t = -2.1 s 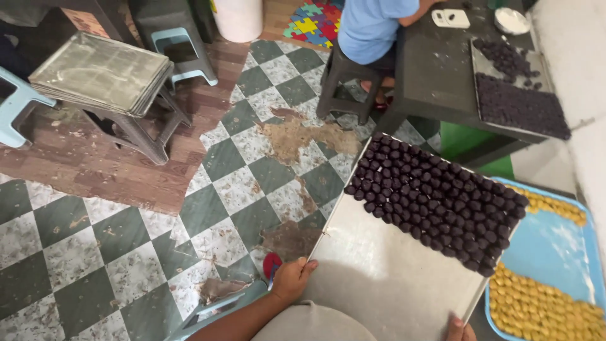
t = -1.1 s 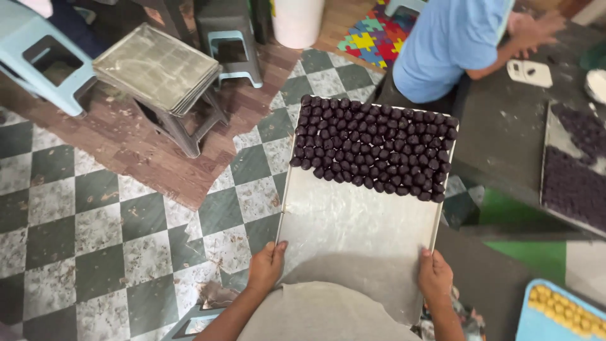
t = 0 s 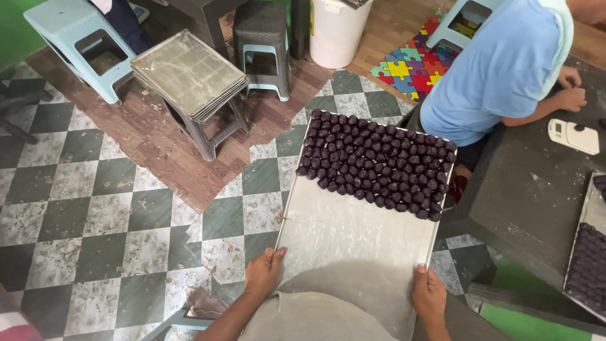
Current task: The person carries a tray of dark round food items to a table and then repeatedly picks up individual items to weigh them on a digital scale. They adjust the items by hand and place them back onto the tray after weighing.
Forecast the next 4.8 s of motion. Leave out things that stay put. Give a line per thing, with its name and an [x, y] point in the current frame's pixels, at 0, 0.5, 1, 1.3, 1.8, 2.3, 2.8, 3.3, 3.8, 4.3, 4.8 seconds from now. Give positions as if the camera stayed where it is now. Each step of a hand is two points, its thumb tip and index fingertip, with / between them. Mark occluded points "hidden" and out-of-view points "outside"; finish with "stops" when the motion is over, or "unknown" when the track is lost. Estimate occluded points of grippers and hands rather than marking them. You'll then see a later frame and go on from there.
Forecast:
metal tray half filled with dark purple balls: [365, 216] [341, 185] [299, 121] [317, 115] [345, 56] [352, 41] [319, 24] [301, 13] [314, 22] [324, 26] [319, 63]
left hand: [281, 251]/[271, 266] [266, 224]/[266, 234] [226, 150]/[224, 162] [243, 132]/[236, 142] [282, 75]/[271, 86] [285, 48]/[276, 57] [255, 41]/[248, 52] [244, 44]/[237, 54] [256, 45]/[251, 55] [268, 47]/[262, 58] [267, 88]/[265, 99]
right hand: [421, 267]/[415, 281] [394, 227]/[390, 241] [343, 166]/[346, 184] [347, 160]/[347, 178] [380, 96]/[377, 113] [375, 80]/[370, 95] [347, 52]/[346, 67] [339, 37]/[342, 52] [351, 49]/[355, 63] [362, 49]/[364, 64] [362, 77]/[364, 91]

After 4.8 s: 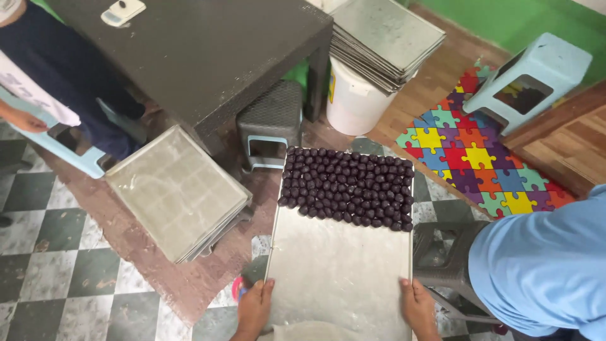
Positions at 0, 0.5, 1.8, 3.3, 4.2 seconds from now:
metal tray half filled with dark purple balls: [344, 242] [303, 277] [240, 270] [51, 170] [108, 103]
left hand: [271, 283]/[267, 294] [216, 340]/outside outside outside [30, 66]/[30, 78]
right hand: [404, 280]/[405, 297] [364, 330]/outside [316, 295]/[326, 308] [90, 180]/[98, 194] [98, 135]/[111, 148]

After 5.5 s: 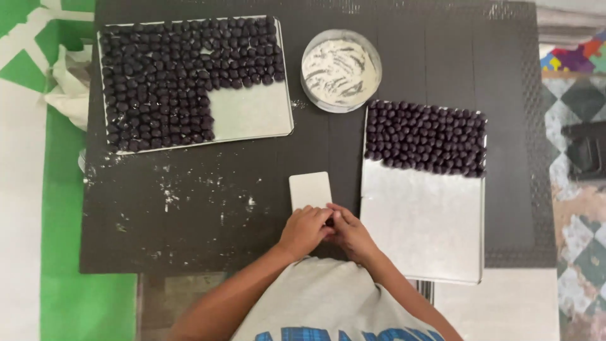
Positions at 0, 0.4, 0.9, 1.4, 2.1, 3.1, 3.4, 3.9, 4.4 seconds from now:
white digital scale: [312, 197] [277, 186] stops
left hand: [331, 229]/[331, 213] [278, 206]/[278, 195] [208, 150]/[202, 137] [214, 139]/[203, 139] [236, 177]/[236, 169] [260, 196]/[260, 185] [258, 191]/[257, 181] [252, 192]/[249, 186] [255, 198]/[254, 199]
right hand: [335, 212]/[329, 205] [338, 214]/[336, 219] [333, 225]/[335, 219] [325, 233]/[327, 215] [316, 214]/[318, 212] [311, 204]/[313, 197] [315, 208]/[317, 196] [266, 188]/[269, 184] [253, 200]/[254, 193]

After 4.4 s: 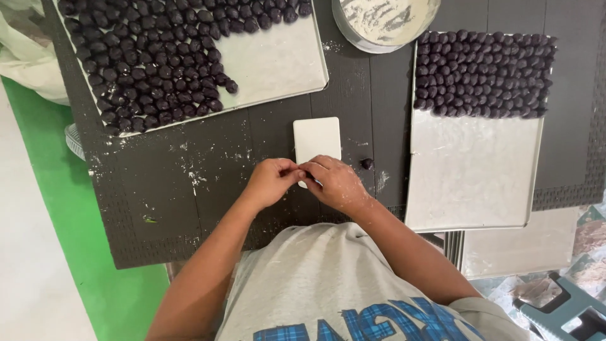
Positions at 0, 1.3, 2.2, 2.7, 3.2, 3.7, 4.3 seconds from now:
small scrap of purple dough: hidden hidden hidden hidden [265, 169] [250, 166] [235, 139]
left hand: [304, 174]/[301, 174] [271, 168]/[275, 164] [305, 151]/[306, 151] [260, 164]/[265, 159] [268, 176]/[268, 164] [259, 171]/[248, 154] [257, 141]/[301, 132]
right hand: [302, 177]/[302, 169] [317, 151]/[316, 138] [313, 156]/[311, 147] [341, 147]/[344, 130] [335, 148]/[335, 129] [322, 141]/[315, 135] [247, 250]/[218, 206]

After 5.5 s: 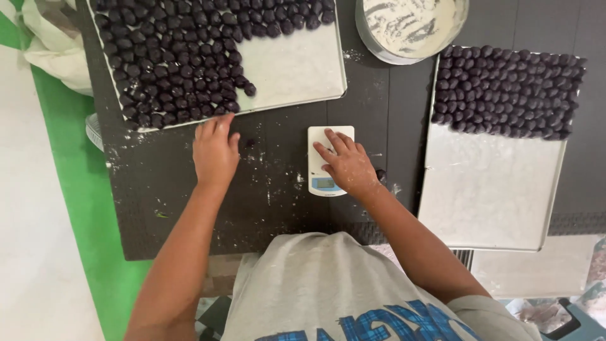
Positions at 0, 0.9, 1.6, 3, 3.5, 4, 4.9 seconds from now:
dark purple dough ball: [381, 174] [381, 174] [381, 174] [381, 174] [381, 174] [381, 174] [364, 162]
dark purple dough ball: hidden hidden [310, 160] [324, 149] [298, 140] [264, 127] [268, 56]
left hand: [237, 137]/[231, 115] [275, 167]/[273, 162] [297, 168]/[297, 165] [280, 182]/[277, 168] [213, 128]/[265, 121] [232, 109]/[264, 105] [274, 179]/[276, 166]
right hand: [325, 168]/[315, 145] [276, 164]/[278, 153] [309, 162]/[308, 149] [321, 153]/[320, 146] [228, 226]/[220, 165] [307, 124]/[319, 82] [369, 162]/[364, 150]

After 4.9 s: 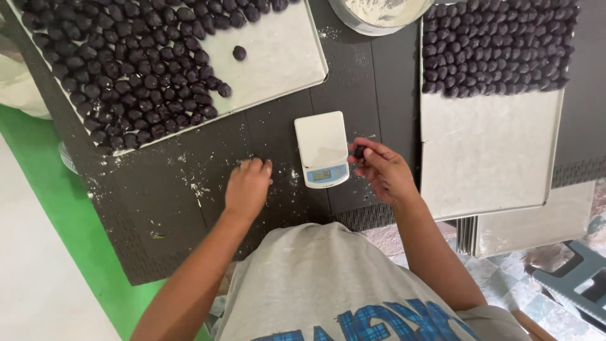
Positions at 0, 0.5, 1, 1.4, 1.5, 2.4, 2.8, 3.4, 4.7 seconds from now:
dark purple dough ball: [360, 152] [310, 177] [322, 142] [322, 142] [322, 142] [377, 119] [375, 113] [375, 113] hidden
small scrap of purple dough: hidden [292, 182] hidden hidden hidden hidden hidden hidden [269, 148]
left hand: [270, 181]/[269, 166] [310, 183]/[295, 179] [274, 180]/[264, 175] [267, 179]/[262, 173] [267, 179]/[261, 174] [255, 66]/[259, 63] [297, 140]/[305, 132] [277, 163]/[279, 150] [275, 150]/[272, 141]
right hand: [366, 151]/[358, 139] [309, 178]/[302, 167] [357, 138]/[360, 124] [348, 145]/[351, 128] [346, 144]/[348, 126] [382, 135]/[378, 117] [385, 136]/[388, 119] [376, 129]/[379, 109] [354, 135]/[355, 119]

